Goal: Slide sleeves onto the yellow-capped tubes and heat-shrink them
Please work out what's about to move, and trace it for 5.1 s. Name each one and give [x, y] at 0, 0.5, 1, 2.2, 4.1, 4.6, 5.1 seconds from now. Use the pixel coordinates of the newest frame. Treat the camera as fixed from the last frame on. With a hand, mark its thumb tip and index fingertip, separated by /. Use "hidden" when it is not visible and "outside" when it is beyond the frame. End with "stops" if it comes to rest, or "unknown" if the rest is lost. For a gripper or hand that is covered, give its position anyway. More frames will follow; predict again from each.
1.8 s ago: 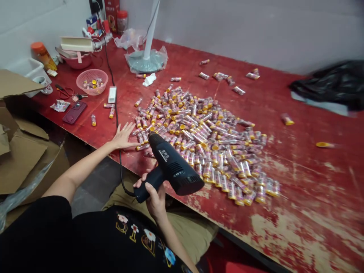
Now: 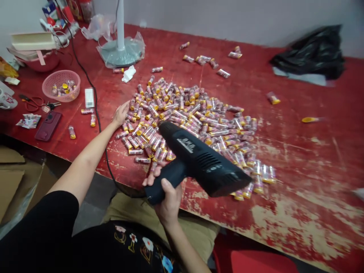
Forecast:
black heat gun: [193, 159] [207, 167] [217, 145] [157, 68] [116, 69] stops
left hand: [128, 104]/[132, 101] [131, 105]/[135, 102] [131, 105]/[134, 103] [84, 133]/[91, 122] [79, 134]/[75, 122] unknown
right hand: [162, 178]/[164, 166] [172, 180]/[173, 174] [177, 165]/[177, 160] [133, 94]/[137, 89] [133, 145]/[131, 132] outside outside

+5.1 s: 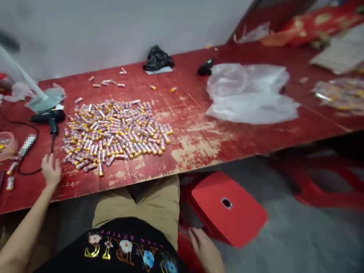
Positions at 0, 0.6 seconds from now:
left hand: [58, 160]/[52, 155] [84, 156]/[78, 152]
right hand: [189, 223]/[188, 221] [155, 146]/[164, 139]

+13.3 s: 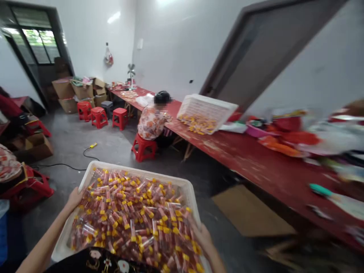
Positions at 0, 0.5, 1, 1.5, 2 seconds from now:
white tray of yellow-capped tubes: [134, 216] [112, 148] [117, 118] [119, 104] [126, 102]
left hand: [85, 186]/[82, 191] [80, 145]/[78, 150] [94, 116]/[91, 121] [102, 101]/[102, 105] [112, 99]/[111, 103]
right hand: [184, 213]/[185, 219] [141, 134]/[143, 136] [134, 109]/[135, 112] [134, 98]/[136, 100] [138, 97]/[138, 99]

